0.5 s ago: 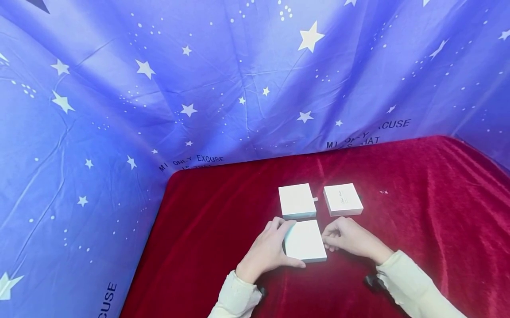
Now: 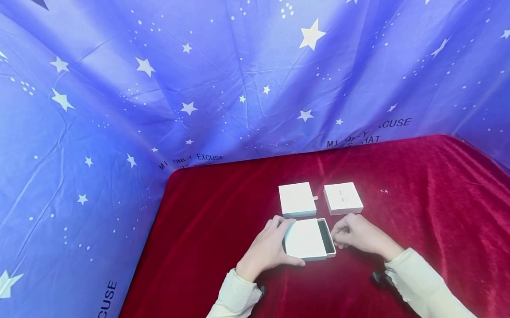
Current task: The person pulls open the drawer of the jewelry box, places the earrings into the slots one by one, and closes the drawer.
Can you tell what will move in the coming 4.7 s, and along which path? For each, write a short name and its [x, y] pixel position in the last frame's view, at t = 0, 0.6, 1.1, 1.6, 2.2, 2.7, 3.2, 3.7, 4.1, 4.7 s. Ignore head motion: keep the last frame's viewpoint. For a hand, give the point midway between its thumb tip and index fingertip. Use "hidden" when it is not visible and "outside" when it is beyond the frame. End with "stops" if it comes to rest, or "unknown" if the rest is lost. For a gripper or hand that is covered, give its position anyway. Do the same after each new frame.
jewelry box drawer with black lining: [326, 238] [334, 237] stops
right hand: [344, 241] [356, 241] [361, 241] [362, 242] [364, 242] [361, 231] [370, 207] [383, 190] [391, 189] [395, 192]

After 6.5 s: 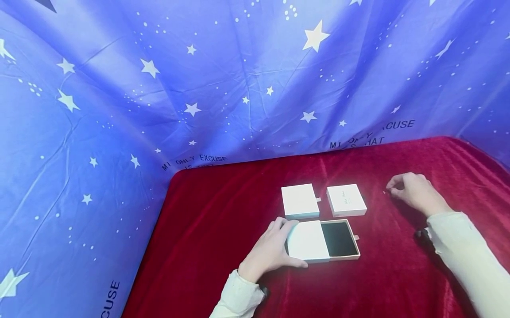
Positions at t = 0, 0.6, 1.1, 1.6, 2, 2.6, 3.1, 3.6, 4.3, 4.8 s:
small silver star earring: [387, 189] [387, 190] [385, 192] [377, 193] [379, 200] [374, 197] [366, 206] [358, 212] [348, 220] [339, 224]
right hand: [398, 191] [396, 194] [393, 194] [387, 196] [388, 202] [383, 201] [376, 209] [367, 216] [356, 224] [348, 228]

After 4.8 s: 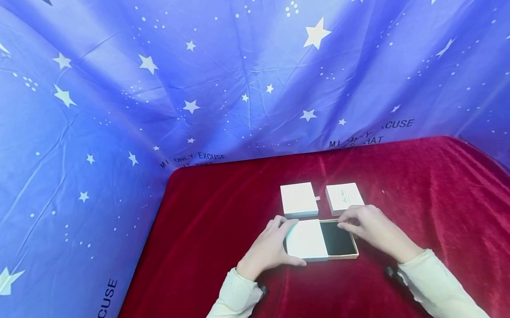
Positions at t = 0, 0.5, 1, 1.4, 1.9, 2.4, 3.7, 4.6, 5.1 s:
small silver star earring: [338, 223] [333, 227] [332, 229] stops
right hand: [347, 227] [342, 231] [340, 233] [339, 234] [340, 236] [339, 236] [375, 200] [390, 191] [390, 193]

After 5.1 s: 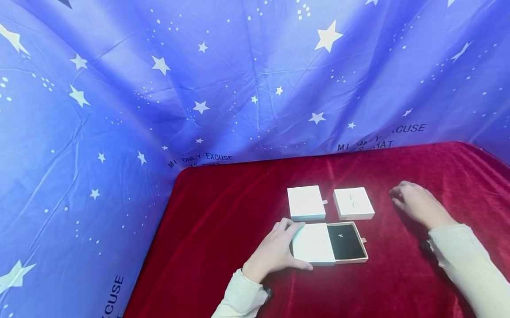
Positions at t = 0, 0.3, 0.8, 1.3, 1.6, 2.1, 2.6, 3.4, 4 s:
small silver star earring: hidden hidden hidden hidden hidden hidden [392, 195] [383, 197] [372, 205]
right hand: [400, 199] [401, 197] [401, 194] [401, 196] [403, 197] [405, 195] [401, 197] [391, 200] [380, 209]

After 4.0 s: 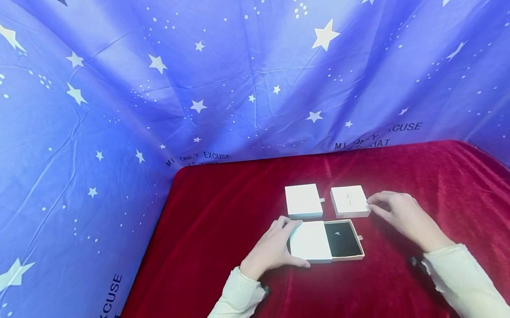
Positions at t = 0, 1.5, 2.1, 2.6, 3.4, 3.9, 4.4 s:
small silver star earring: [368, 203] [340, 232] [336, 239] [337, 241] [341, 242] [341, 244] [340, 246]
right hand: [377, 207] [349, 236] [346, 242] [351, 246] [355, 245] [354, 248] [352, 252]

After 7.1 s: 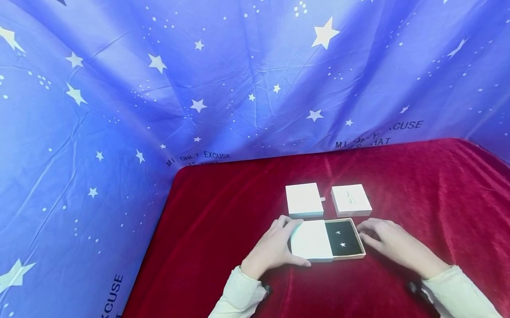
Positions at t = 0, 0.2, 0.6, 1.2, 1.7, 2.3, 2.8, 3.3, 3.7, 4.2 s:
jewelry box drawer with black lining: [344, 238] [344, 238] [345, 239] [343, 238] [338, 239] [335, 240] [331, 240] stops
right hand: [366, 235] [365, 237] [365, 238] [364, 240] [356, 242] [348, 242] [342, 243] [339, 243] [336, 235] [328, 235]

